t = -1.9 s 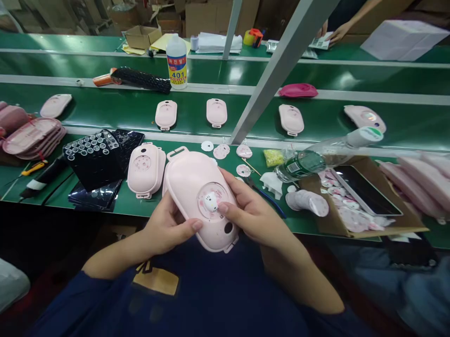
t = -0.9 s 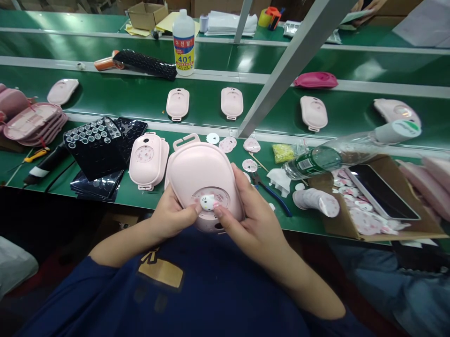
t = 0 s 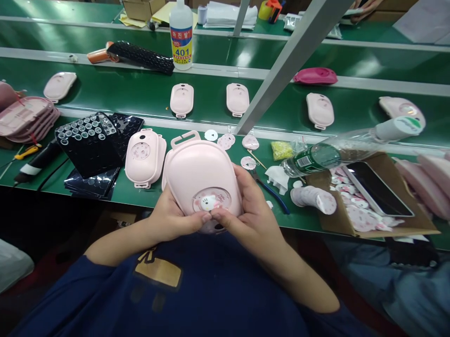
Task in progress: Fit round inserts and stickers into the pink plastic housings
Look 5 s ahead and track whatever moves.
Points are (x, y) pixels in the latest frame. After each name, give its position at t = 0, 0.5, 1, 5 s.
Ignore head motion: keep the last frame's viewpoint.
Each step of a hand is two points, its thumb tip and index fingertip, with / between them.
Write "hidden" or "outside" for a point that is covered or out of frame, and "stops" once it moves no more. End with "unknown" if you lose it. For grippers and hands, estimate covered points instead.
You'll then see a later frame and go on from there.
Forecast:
pink plastic housing with cat ornament: (202, 182) (204, 183) (204, 187) (205, 195)
left hand: (215, 213)/(206, 170) (213, 215)/(208, 173) (205, 220)/(203, 178) (204, 203)/(202, 172)
right hand: (210, 210)/(222, 163) (208, 213)/(220, 170) (207, 219)/(219, 168) (244, 217)/(259, 155)

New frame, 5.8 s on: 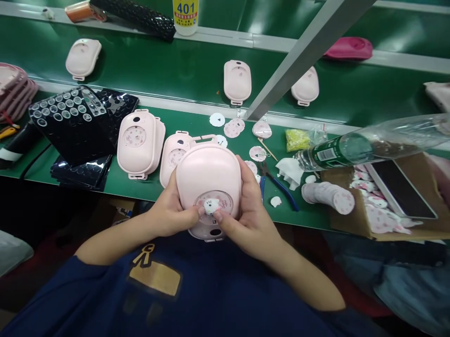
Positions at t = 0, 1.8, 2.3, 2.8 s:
pink plastic housing with cat ornament: (209, 187) (187, 47) (196, 65) outside
stack of round pink stickers: hidden (269, 188) (256, 180) (267, 170)
left hand: (211, 207)/(195, 155) outside (195, 44)/(185, 51) (251, 164)/(248, 132)
right hand: (212, 210)/(236, 153) (293, 209)/(279, 190) (258, 184)/(248, 172) (263, 168)/(265, 167)

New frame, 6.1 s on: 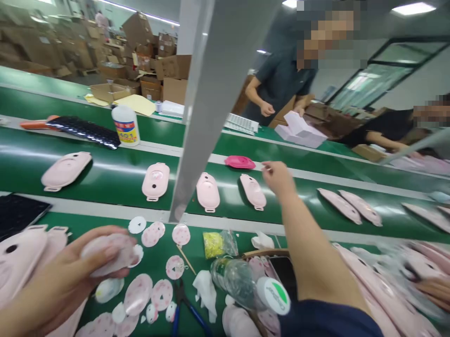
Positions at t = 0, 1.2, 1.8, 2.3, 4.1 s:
stack of round pink stickers: (110, 254) (98, 247) (44, 274) (52, 272) outside
left hand: (125, 237)/(120, 234) (120, 230)/(113, 232) (73, 251)/(73, 249) (70, 259)/(77, 247) outside
right hand: (264, 170)/(260, 167) (218, 186)/(219, 182) (221, 192)/(222, 188) (224, 194)/(225, 190) unknown

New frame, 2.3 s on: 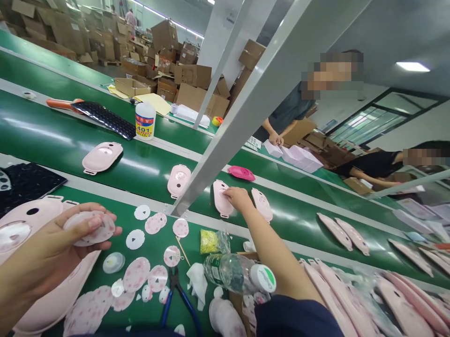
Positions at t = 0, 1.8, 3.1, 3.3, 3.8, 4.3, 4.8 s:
stack of round pink stickers: (89, 227) (23, 294) outside outside outside outside outside
left hand: (109, 219)/(104, 214) (31, 294)/(53, 283) outside outside unknown

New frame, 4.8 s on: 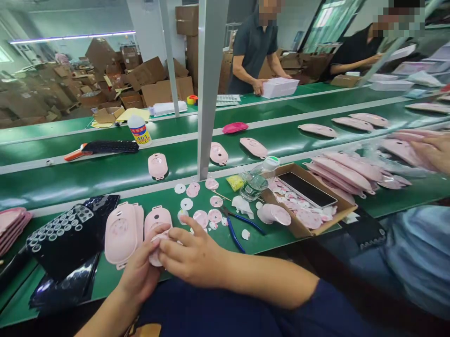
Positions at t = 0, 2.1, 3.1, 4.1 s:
pink plastic housing: (121, 233) (149, 250) (143, 254) (161, 248)
small clear glue bottle: hidden hidden (185, 218) (185, 274)
right hand: (164, 255)/(164, 255) (148, 250)/(152, 215) (188, 226)/(189, 207) (193, 277)/(181, 260)

